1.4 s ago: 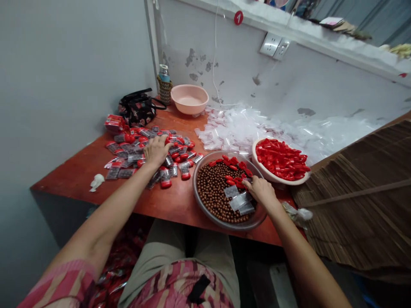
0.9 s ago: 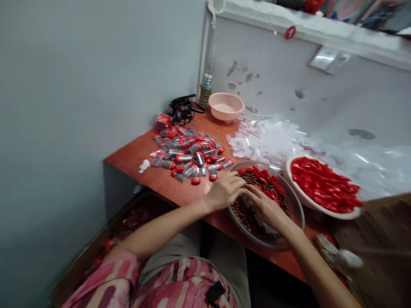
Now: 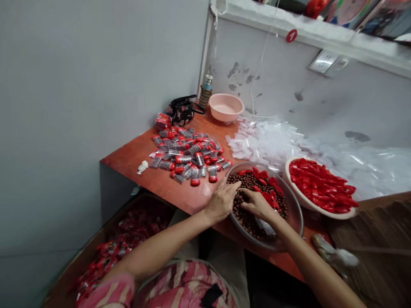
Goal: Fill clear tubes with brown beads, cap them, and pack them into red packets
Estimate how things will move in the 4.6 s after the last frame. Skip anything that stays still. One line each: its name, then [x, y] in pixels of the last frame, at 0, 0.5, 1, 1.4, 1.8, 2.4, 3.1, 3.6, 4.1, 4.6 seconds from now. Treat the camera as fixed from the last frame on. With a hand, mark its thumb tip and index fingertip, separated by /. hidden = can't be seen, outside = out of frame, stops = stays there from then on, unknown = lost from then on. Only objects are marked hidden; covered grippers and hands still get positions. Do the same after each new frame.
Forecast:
clear plastic tube: [250, 195] [257, 196] [263, 198] [258, 193] [259, 193] [262, 197] [258, 193] [257, 193] [259, 196] [261, 199]
red plastic cap: hidden hidden hidden hidden hidden hidden [277, 197] [288, 192] [260, 189] [270, 198]
left hand: [234, 193]/[242, 182] [258, 196]/[263, 191] [260, 200]/[266, 195] [257, 195]/[261, 189] [260, 194]/[262, 188] [260, 202]/[267, 196] [257, 194]/[261, 189] [261, 197]/[265, 195] [262, 198]/[266, 196] [263, 201]/[268, 197]
right hand: [242, 202]/[235, 191] [264, 203]/[254, 196] [268, 204]/[262, 196] [283, 202]/[278, 199] [268, 195]/[265, 193] [272, 206]/[265, 197] [278, 196]/[278, 198] [279, 190]/[280, 189] [267, 200]/[264, 194] [274, 203]/[270, 194]

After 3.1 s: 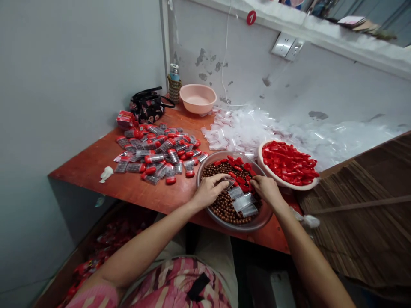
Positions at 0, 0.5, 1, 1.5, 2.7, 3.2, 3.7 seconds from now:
clear plastic tube: [229, 181] [227, 181] [229, 184] [231, 187] [231, 193] [228, 194] [226, 186]
red plastic cap: [252, 181] [257, 176] [231, 177] [239, 184] [237, 193] [233, 189] [230, 179]
left hand: [228, 182]/[232, 177] [230, 185]/[235, 182] [230, 186]/[235, 183] [232, 189]/[238, 184] [234, 196]/[241, 190] [231, 191]/[238, 185] [226, 183]/[232, 175]
right hand: [252, 180]/[252, 182] [249, 175]/[251, 174] [238, 187]/[235, 181] [242, 189]/[238, 180] [244, 191]/[239, 186] [235, 188]/[231, 188] [244, 177]/[234, 180]

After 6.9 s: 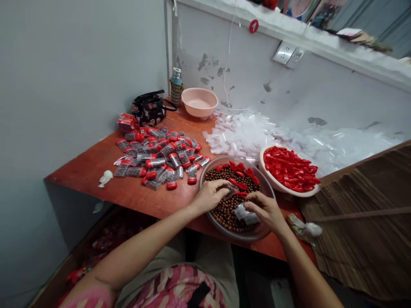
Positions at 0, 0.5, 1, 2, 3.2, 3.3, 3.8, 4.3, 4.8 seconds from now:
clear plastic tube: [229, 191] [226, 184] [226, 189] [228, 195] [230, 193] [228, 192] [226, 187] [226, 185] [188, 147]
red plastic cap: hidden [237, 184] [231, 182] [232, 189] [234, 185] [232, 184] [230, 179] [227, 177] [189, 138]
left hand: [230, 191]/[235, 187] [228, 184]/[229, 179] [230, 185]/[231, 183] [232, 196]/[239, 194] [231, 189]/[235, 187] [231, 188]/[233, 186] [231, 184]/[231, 182] [229, 182]/[229, 179] [191, 142]/[190, 138]
right hand: [245, 203]/[244, 200] [242, 186]/[239, 184] [236, 188]/[232, 183] [240, 198]/[233, 190] [228, 201]/[236, 178] [226, 198]/[235, 177] [224, 195]/[233, 172] [223, 192]/[233, 169] [253, 196]/[249, 189]

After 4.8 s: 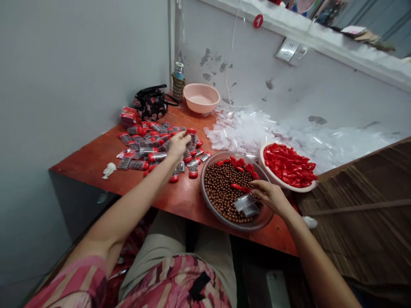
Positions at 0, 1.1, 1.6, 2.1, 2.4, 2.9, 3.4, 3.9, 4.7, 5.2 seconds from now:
clear plastic tube: hidden [242, 184] [231, 182] [222, 181] [234, 180] [237, 187] [230, 179] [231, 182] [232, 188] [234, 196]
red plastic cap: hidden hidden hidden hidden hidden hidden [240, 185] [236, 176] [237, 184] [240, 192]
left hand: [193, 136]/[192, 132] [241, 186]/[241, 185] [226, 175]/[226, 171] [216, 170]/[221, 166] [231, 184]/[237, 176] [234, 187]/[240, 184] [234, 178]/[235, 174] [235, 182]/[238, 181] [233, 191]/[240, 190] [236, 197]/[241, 200]
right hand: [252, 190]/[249, 183] [250, 193]/[251, 180] [239, 177]/[234, 171] [223, 184]/[220, 180] [235, 185]/[236, 175] [244, 192]/[241, 190] [244, 188]/[239, 185] [239, 186]/[237, 178] [241, 193]/[239, 189] [243, 197]/[234, 178]

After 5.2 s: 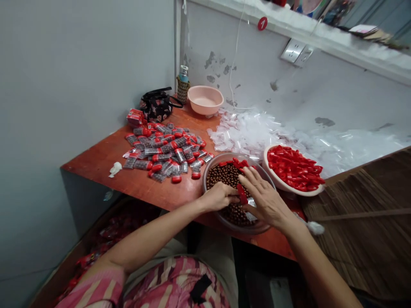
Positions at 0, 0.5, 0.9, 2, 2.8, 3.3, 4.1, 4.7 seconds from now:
clear plastic tube: [236, 198] [235, 188] [232, 187] [200, 173] stops
red plastic cap: [242, 194] [240, 180] [237, 179] [196, 180] stops
clear plastic tube: hidden hidden hidden [251, 186] [236, 183] [235, 179] [236, 183] [237, 184]
red plastic cap: hidden hidden hidden hidden hidden hidden [259, 170] [248, 181]
left hand: [238, 199]/[243, 202] [235, 186]/[239, 184] [234, 183]/[237, 181] [230, 178]/[233, 170] [236, 187]/[241, 181] [234, 182]/[239, 178] [233, 178]/[237, 175] [238, 187]/[244, 185]
right hand: [245, 198]/[237, 180] [235, 197]/[244, 175] [231, 191]/[240, 172] [254, 189]/[252, 185] [241, 190]/[240, 180] [251, 188]/[251, 182] [257, 177]/[260, 177] [249, 187]/[246, 178]

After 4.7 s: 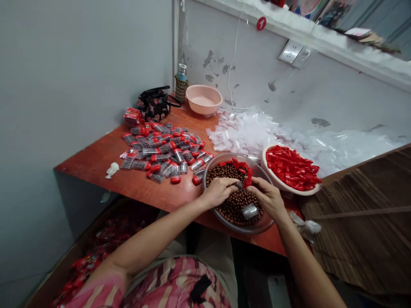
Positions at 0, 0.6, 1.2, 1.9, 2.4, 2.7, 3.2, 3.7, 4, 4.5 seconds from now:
clear plastic tube: [237, 185] [234, 190] [235, 194] [234, 185] [205, 154] hidden hidden hidden hidden hidden
red plastic cap: [248, 181] [239, 186] [242, 192] [237, 177] [210, 146] hidden hidden hidden hidden hidden
left hand: [238, 187]/[244, 185] [234, 191]/[242, 191] [237, 194]/[243, 193] [233, 182]/[237, 179] [209, 155]/[210, 147] [216, 167]/[219, 158] [220, 175]/[227, 170] [232, 182]/[237, 173] [238, 186]/[243, 181] [240, 187]/[243, 182]
right hand: [250, 187]/[246, 178] [243, 194]/[239, 188] [246, 196]/[237, 181] [232, 188]/[240, 170] [239, 182]/[247, 182] [230, 181]/[239, 180] [239, 184]/[234, 184] [236, 190]/[233, 178] [244, 190]/[243, 178] [245, 188]/[242, 177]

